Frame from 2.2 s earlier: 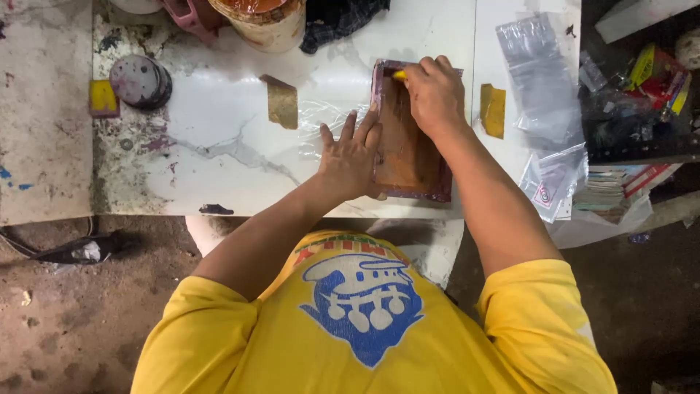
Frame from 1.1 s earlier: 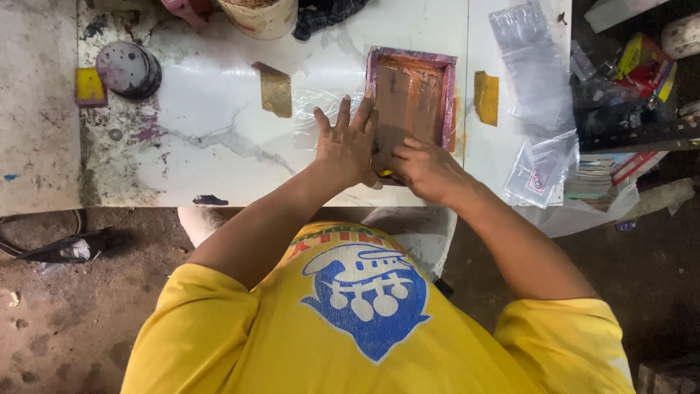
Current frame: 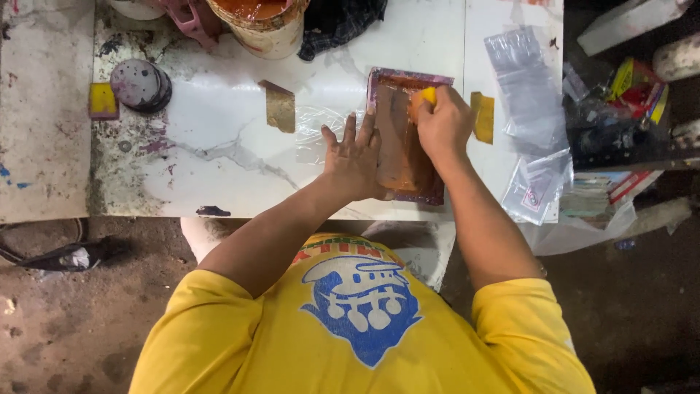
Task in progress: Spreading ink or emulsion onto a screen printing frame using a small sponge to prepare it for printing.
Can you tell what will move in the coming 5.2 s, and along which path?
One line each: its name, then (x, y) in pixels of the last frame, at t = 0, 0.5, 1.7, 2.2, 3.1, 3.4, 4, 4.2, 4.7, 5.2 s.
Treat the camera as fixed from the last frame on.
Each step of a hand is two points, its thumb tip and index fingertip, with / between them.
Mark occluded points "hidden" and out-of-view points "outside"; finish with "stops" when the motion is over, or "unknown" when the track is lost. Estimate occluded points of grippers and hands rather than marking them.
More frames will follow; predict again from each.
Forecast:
yellow sponge squeegee: (424, 100) (413, 83) (410, 150) (417, 129) (404, 174) (404, 180) (414, 189) stops
left hand: (390, 198)/(376, 132) (391, 199)/(377, 130) (397, 198)/(376, 131) (394, 194)/(375, 127) (393, 190)/(376, 126) (386, 190)/(375, 128) (375, 187)/(351, 134) (361, 184)/(348, 151) (376, 160)/(360, 154) (377, 156)/(362, 154)
right hand: (429, 102)/(431, 101) (440, 89)/(428, 95) (416, 150)/(421, 154) (422, 133)/(425, 131) (411, 180)/(415, 181) (409, 189)/(417, 187) (467, 182)/(473, 170) (465, 171)/(477, 155) (468, 168)/(478, 153) (461, 167)/(464, 163)

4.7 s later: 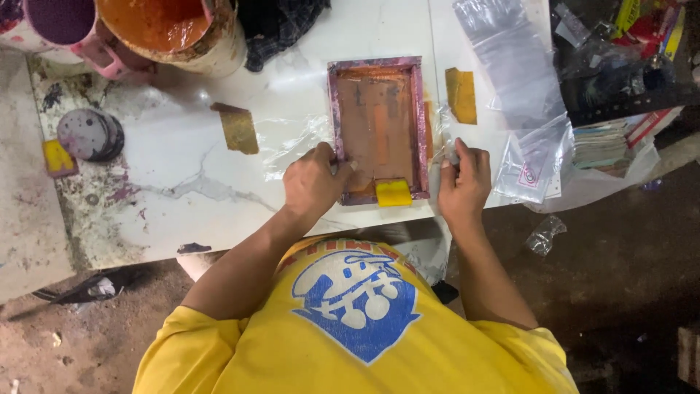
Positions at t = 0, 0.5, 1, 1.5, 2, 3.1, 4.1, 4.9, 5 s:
pink screen printing frame: (378, 130) (379, 131) (378, 130) (312, 134) (327, 151) (360, 144) (395, 122) (413, 123) (414, 122)
clear plastic sheet: (322, 134) (322, 134) (322, 134) (322, 134) (322, 134) (322, 134) (328, 141) (335, 150) (339, 147)
left hand: (348, 168)/(330, 164) (348, 164)/(332, 164) (338, 158)/(328, 162) (275, 176)/(264, 178) (290, 184)/(277, 188) (323, 180)/(308, 179) (329, 173)/(330, 159) (345, 167)/(331, 132) (350, 173)/(339, 137)
right hand: (449, 160)/(457, 142) (440, 159)/(444, 154) (444, 158)/(444, 156) (450, 161)/(457, 151) (411, 189)/(407, 181) (404, 185)/(414, 195) (444, 167)/(453, 174) (456, 169)/(461, 179) (454, 170)/(461, 179)

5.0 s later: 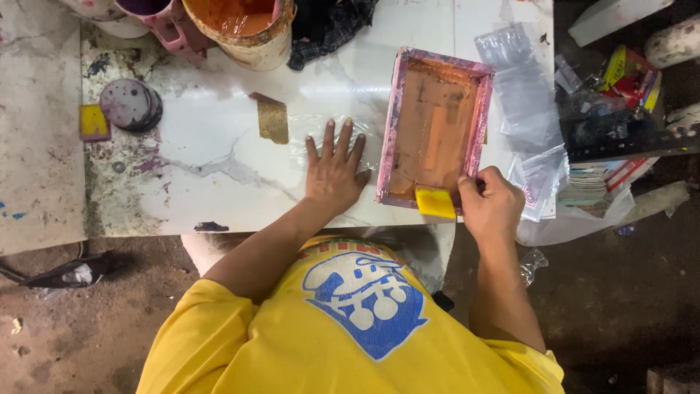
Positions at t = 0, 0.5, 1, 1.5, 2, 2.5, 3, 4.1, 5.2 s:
pink screen printing frame: (435, 130) (427, 130) (426, 134) (418, 140) (390, 138) (369, 136) (327, 134) (308, 138) (306, 141)
clear plastic sheet: (367, 142) (357, 140) (357, 140) (357, 140) (357, 140) (430, 142) (391, 142) (373, 137) (414, 140)
left hand: (368, 171)/(362, 137) (366, 171)/(369, 145) (327, 160)/(313, 130) (340, 171)/(327, 145) (348, 179)/(332, 169) (329, 171)/(317, 164) (290, 170)/(278, 170) (275, 179)/(262, 180) (271, 178)/(258, 178)
right hand: (468, 177)/(473, 186) (460, 176)/(466, 186) (457, 180)/(465, 189) (449, 184)/(455, 194) (421, 183)/(426, 195) (439, 172)/(441, 176) (467, 137)/(473, 130) (376, 165)/(376, 135) (349, 208)/(361, 172)

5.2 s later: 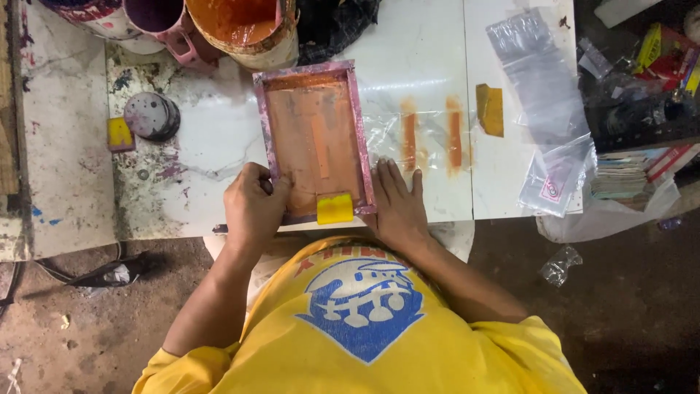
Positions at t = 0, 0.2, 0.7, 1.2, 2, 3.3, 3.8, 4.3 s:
pink screen printing frame: (314, 142) (316, 141) (344, 133) (358, 129) (366, 129) stops
left hand: (281, 181)/(269, 181) (285, 179)/(273, 179) (310, 168)/(297, 165) (329, 163)/(315, 158) (330, 162)/(320, 159) stops
right hand: (360, 207)/(371, 171) (359, 208)/(369, 174) (466, 163)/(485, 143) stops

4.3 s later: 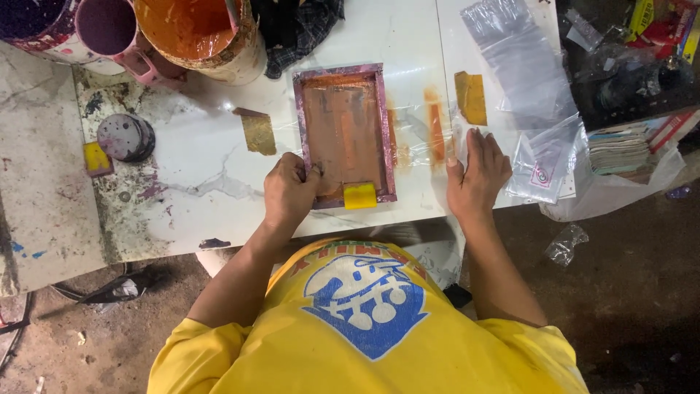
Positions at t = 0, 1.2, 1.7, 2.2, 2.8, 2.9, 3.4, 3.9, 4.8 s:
yellow sponge squeegee: (360, 196) (360, 196) (360, 196) (360, 196) (349, 190) (351, 182) (349, 152) (336, 139) (345, 191)
left hand: (313, 172)/(302, 171) (312, 173)/(302, 171) (315, 174)/(301, 172) (314, 172)/(301, 169) (317, 182)/(308, 157) (322, 186)/(309, 158) (347, 211)/(311, 155) (346, 211)/(310, 152) (347, 208)/(309, 148)
right hand: (452, 156)/(468, 133) (452, 157)/(467, 134) (452, 156)/(469, 134) (449, 167)/(467, 139) (361, 193)/(356, 185) (365, 185)/(360, 177) (361, 156)/(365, 144) (349, 138)/(347, 128) (354, 189)/(357, 188)

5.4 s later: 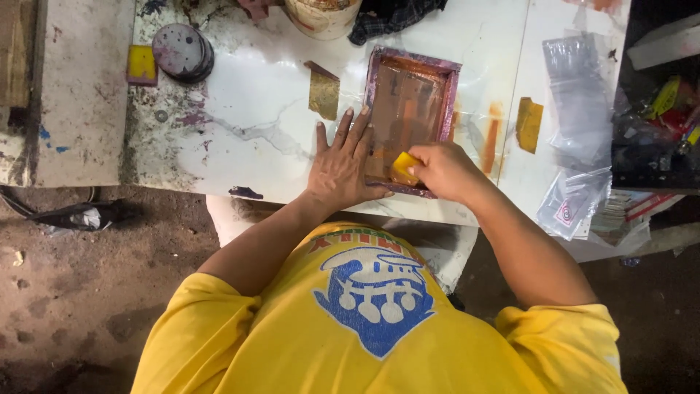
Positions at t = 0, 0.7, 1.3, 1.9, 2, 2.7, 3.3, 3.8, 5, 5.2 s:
yellow sponge squeegee: (406, 166) (419, 91) (420, 88) (411, 85) (410, 91) (405, 147) (390, 118) (401, 153) (419, 71) (409, 73)
right hand: (410, 173)/(415, 171) (419, 100)/(429, 93) (420, 100)/(429, 94) (431, 91)/(425, 95) (414, 97)/(417, 96) (406, 155)/(409, 148) (389, 120)/(391, 122) (405, 155)/(405, 156) (424, 78)/(428, 79) (425, 76)/(420, 82)

